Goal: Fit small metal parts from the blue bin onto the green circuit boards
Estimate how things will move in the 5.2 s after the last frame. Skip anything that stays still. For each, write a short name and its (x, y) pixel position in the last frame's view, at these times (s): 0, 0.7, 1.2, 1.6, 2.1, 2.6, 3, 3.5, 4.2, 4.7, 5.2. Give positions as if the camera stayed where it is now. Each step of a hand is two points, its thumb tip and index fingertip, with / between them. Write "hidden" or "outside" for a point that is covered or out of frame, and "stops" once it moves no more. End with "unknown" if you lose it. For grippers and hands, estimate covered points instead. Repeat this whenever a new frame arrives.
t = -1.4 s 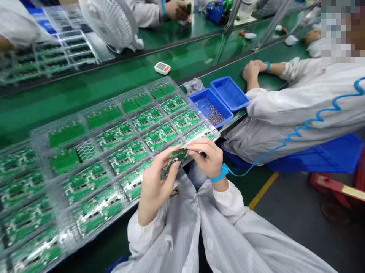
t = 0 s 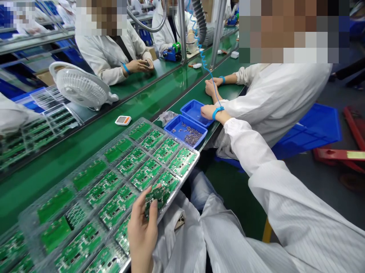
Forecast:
green circuit board: (156, 197) (155, 197) (144, 197) (144, 192) (144, 194) (142, 193) (142, 195) (143, 195) (146, 195) stops
left hand: (154, 200)/(148, 188) (154, 198)/(144, 185) (150, 194)/(152, 185) (154, 189)/(155, 185) (151, 192)/(155, 190) (152, 195)/(150, 192) (151, 195)/(149, 194) (153, 196)/(150, 194) (153, 197)/(153, 196) (157, 196)/(156, 196) (156, 199)/(155, 197)
right hand: (202, 114)/(203, 114) (201, 113)/(201, 113) (172, 143)/(175, 144) (156, 183)/(161, 184) (156, 187)/(160, 189) (156, 189)/(160, 191) (154, 195)/(159, 197) (157, 194)/(164, 198) (161, 191)/(167, 197) (161, 193)/(167, 200) (156, 197)/(168, 199)

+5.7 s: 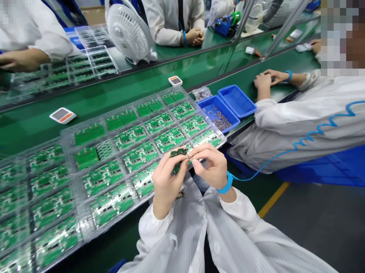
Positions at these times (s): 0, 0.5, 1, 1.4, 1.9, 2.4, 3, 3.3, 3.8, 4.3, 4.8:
green circuit board: (179, 155) (169, 159) (169, 159) (174, 154) (180, 157) (181, 160) (176, 160) (176, 161) (176, 163) (178, 166) (174, 173)
left hand: (185, 159)/(188, 158) (178, 163)/(179, 159) (176, 163)/(177, 159) (183, 159)/(183, 154) (184, 166)/(192, 157) (182, 171)/(191, 159) (184, 170)/(188, 160) (183, 169)/(186, 167) (178, 165)/(177, 150) (180, 171)/(175, 156) (178, 178)/(176, 163)
right hand: (191, 159)/(190, 165) (240, 103)/(238, 105) (244, 106)/(243, 106) (216, 121)/(216, 125) (184, 162)/(184, 165) (186, 165)/(189, 172) (186, 167)/(187, 174) (184, 170)/(185, 176) (186, 163)/(191, 172) (185, 162)/(190, 172) (183, 166)/(191, 175)

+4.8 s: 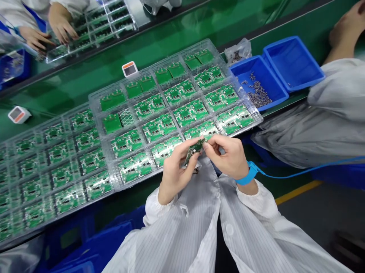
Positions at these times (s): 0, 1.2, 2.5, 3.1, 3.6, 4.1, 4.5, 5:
green circuit board: (194, 150) (145, 147) (121, 118) (126, 117) stops
green circuit board: (111, 123) (111, 123) hidden hidden hidden hidden (136, 141) (142, 136)
left hand: (197, 156)/(197, 140) (149, 149)/(141, 134) (114, 122)/(117, 113) unknown
right hand: (204, 144)/(212, 155) (186, 146)/(192, 152) (200, 137)/(204, 145) (213, 126)/(216, 133) (251, 81)/(245, 80) (238, 80)/(237, 81) (243, 81)/(244, 81) (254, 79)/(254, 76)

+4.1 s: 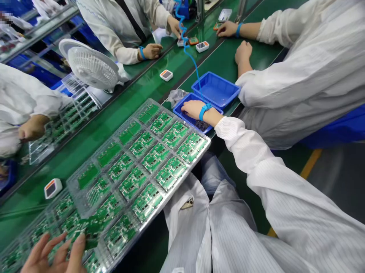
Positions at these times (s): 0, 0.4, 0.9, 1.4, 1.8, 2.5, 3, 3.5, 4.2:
green circuit board: hidden (109, 209) (119, 198) (113, 204) stops
small metal parts: hidden hidden (189, 111) (158, 171) (150, 182) (149, 184) (145, 185) (144, 185) (144, 182)
right hand: (185, 113)/(186, 113) (188, 113)/(191, 111) (190, 112)/(190, 110) (155, 169)/(157, 169) (147, 186)/(154, 182) (148, 182)/(152, 186) (143, 188)/(149, 182) (144, 187)/(143, 181) (144, 187)/(148, 181)

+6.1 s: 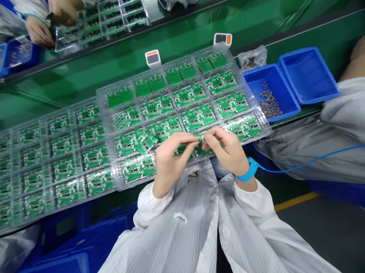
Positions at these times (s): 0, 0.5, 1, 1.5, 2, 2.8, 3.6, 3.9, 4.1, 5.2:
small metal parts: (201, 140) (200, 140) (200, 139) (200, 139) (201, 139) (200, 139) (199, 142) (195, 143) (196, 143) (194, 147)
left hand: (196, 143)/(199, 140) (194, 142)/(197, 140) (195, 142)/(198, 140) (194, 142)/(197, 140) (197, 142)/(197, 138) (196, 143)/(199, 139) (186, 145)/(188, 136) (193, 146)/(196, 143) (192, 147)/(196, 143) (195, 148)/(195, 143)
right hand: (203, 136)/(203, 143) (202, 138)/(201, 141) (199, 142)/(198, 137) (202, 141)/(200, 135) (200, 142)/(199, 139) (202, 140)/(199, 138) (199, 142)/(198, 139) (195, 145)/(195, 145) stops

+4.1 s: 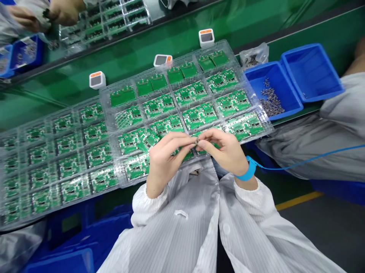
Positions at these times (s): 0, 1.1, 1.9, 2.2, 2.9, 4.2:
small metal parts: (197, 141) (195, 145) (197, 145) (198, 145) (194, 148) (191, 145)
left hand: (193, 145)/(197, 141) (196, 146)/(196, 141) (193, 150)/(195, 145) (193, 150)/(195, 148) (187, 145)/(192, 146) (186, 145)/(191, 146)
right hand: (196, 143)/(196, 143) (197, 144)/(196, 142) (196, 148)/(197, 149) (197, 148)/(197, 148) (193, 148)/(196, 151) (195, 148)/(192, 151)

